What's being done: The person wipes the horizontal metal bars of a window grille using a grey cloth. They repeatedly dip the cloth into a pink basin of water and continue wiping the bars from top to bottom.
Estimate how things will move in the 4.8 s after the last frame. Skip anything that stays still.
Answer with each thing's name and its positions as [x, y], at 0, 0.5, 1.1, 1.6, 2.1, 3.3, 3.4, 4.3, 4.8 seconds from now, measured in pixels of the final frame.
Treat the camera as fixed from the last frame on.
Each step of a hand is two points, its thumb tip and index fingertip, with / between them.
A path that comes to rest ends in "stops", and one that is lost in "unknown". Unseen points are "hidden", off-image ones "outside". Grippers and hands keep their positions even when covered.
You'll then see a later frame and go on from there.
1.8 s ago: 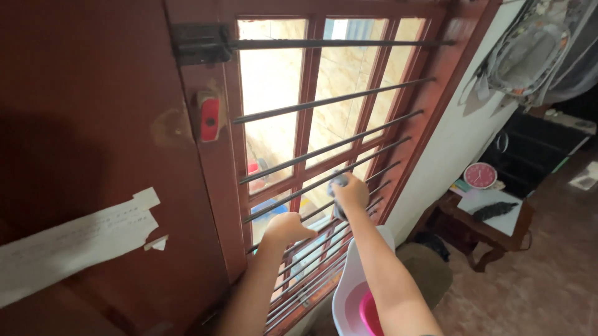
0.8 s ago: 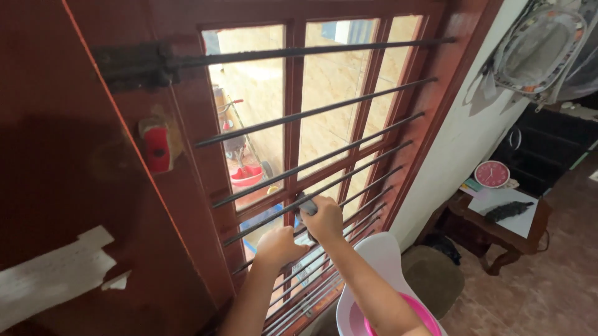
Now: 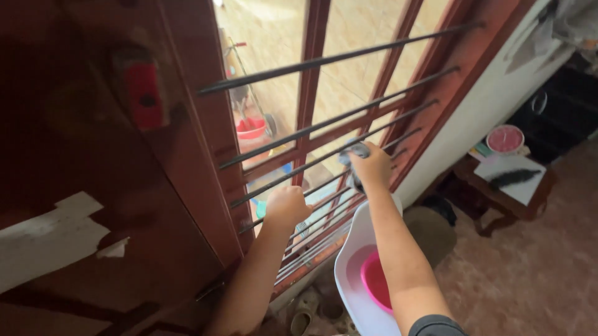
grey cloth: [353, 161] [330, 186] [337, 187] [321, 193] [344, 182] [363, 225] [350, 224] [328, 205] [328, 204]
right hand: [347, 156]/[355, 148] [328, 192]/[340, 179] [330, 178]/[345, 173] [317, 192]/[325, 183] [338, 179]/[351, 172] [359, 211]/[380, 219] [343, 212]/[359, 211] [315, 209]/[323, 198] [315, 206]/[326, 198]

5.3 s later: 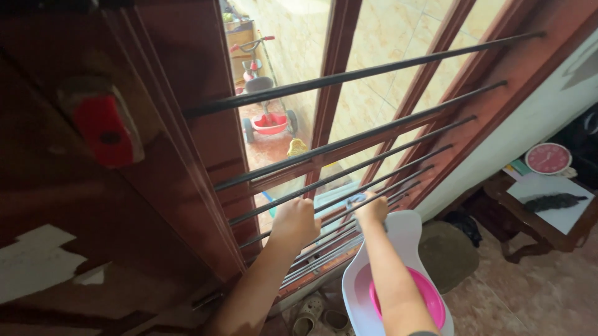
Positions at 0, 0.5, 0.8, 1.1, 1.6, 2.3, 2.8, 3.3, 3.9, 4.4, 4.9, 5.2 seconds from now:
grey cloth: [357, 204] [328, 221] [331, 239] [361, 237] [364, 200] [361, 193] [332, 208] [386, 207] [381, 161] [351, 179] [373, 173] [342, 187]
right hand: [358, 203]/[364, 200] [315, 219]/[321, 221] [321, 232]/[335, 227] [356, 230]/[371, 232] [362, 189]/[375, 188] [357, 187]/[369, 189] [322, 204]/[333, 201] [368, 196]/[379, 189] [375, 152]/[388, 155] [342, 177]/[353, 173] [372, 161]/[376, 158] [330, 183]/[345, 174]

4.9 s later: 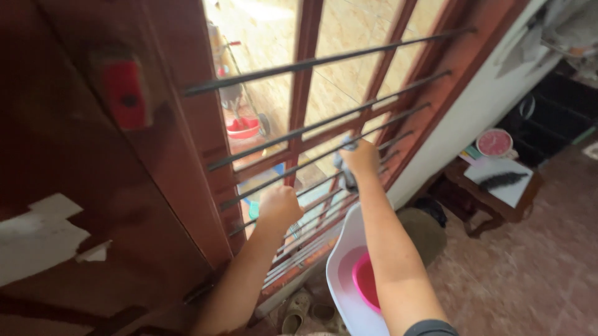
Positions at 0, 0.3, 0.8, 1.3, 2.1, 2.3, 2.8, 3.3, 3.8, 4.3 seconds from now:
grey cloth: [345, 161] [317, 175] [317, 175] [316, 174] [317, 173] [317, 173] [316, 173] [317, 173] [319, 169] [344, 156]
left hand: [300, 207]/[287, 201] [302, 210]/[290, 202] [296, 201]/[290, 194] [294, 196]/[292, 193] [299, 201]/[294, 193] stops
right hand: [343, 150]/[347, 146] [306, 172]/[320, 163] [307, 166]/[319, 160] [309, 165]/[322, 159] [308, 164]/[326, 157] [311, 165]/[322, 163] [309, 164]/[321, 164] [310, 164]/[321, 164] [313, 162]/[324, 158] [344, 150]/[349, 147]

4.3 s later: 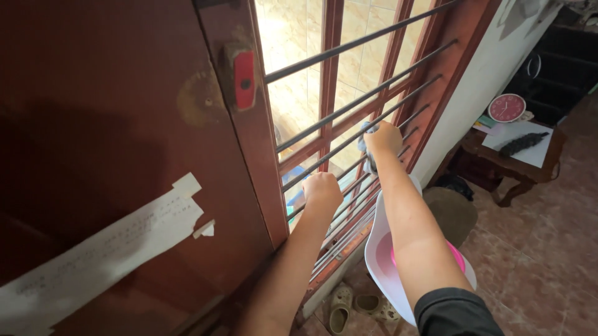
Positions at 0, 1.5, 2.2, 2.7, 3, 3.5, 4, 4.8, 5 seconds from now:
grey cloth: [367, 142] [371, 134] [349, 157] [370, 142] [358, 156] [350, 159] [374, 137] [349, 158] [356, 159]
left hand: [330, 192]/[325, 190] [344, 186]/[338, 183] [353, 187]/[339, 181] [347, 183]/[341, 184] [349, 181]/[343, 181] [345, 181]/[341, 181] [348, 185]/[343, 183] [345, 178]/[339, 176] [350, 179]/[338, 178]
right hand: [367, 136]/[370, 132] [371, 133]/[375, 129] [344, 155]/[352, 150] [375, 133]/[377, 135] [352, 152]/[361, 144] [342, 156]/[351, 151] [382, 132]/[381, 131] [343, 157]/[349, 151] [351, 151]/[354, 149]

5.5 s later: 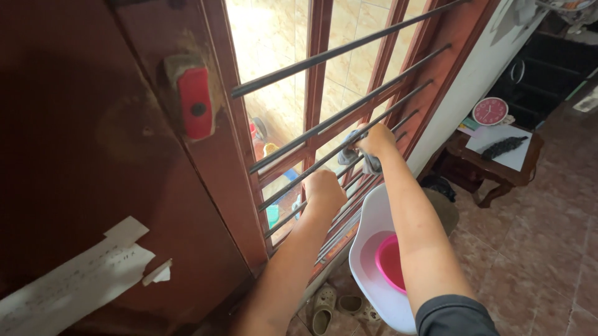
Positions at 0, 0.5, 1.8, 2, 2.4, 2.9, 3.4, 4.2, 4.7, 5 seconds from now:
grey cloth: [356, 150] [352, 150] [355, 147] [339, 158] [334, 157] [361, 143] [342, 157] [362, 144] stops
left hand: [338, 194]/[326, 188] [339, 190]/[323, 183] [345, 189]/[325, 183] [347, 187]/[327, 180] [344, 189]/[324, 178] [340, 192]/[326, 184] [338, 183]/[327, 183] [339, 191]/[326, 185] [340, 198]/[326, 192] [363, 177]/[354, 172]
right hand: [353, 144]/[352, 136] [344, 149]/[352, 143] [348, 144]/[360, 137] [328, 160]/[341, 148] [325, 157]/[333, 151] [358, 134]/[364, 131] [335, 152]/[341, 145] [361, 129]/[367, 125] [357, 134]/[363, 131] [356, 137]/[363, 131]

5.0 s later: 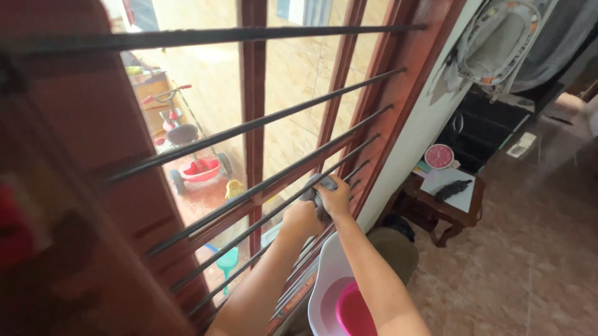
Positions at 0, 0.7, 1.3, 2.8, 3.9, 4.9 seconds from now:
grey cloth: [320, 191] [345, 166] [358, 200] [331, 197] [332, 214] [332, 197]
right hand: [312, 183]/[319, 178] [345, 153]/[352, 152] [378, 177]/[374, 181] [323, 182]/[334, 182] [352, 196]/[345, 195] [327, 195]/[329, 197]

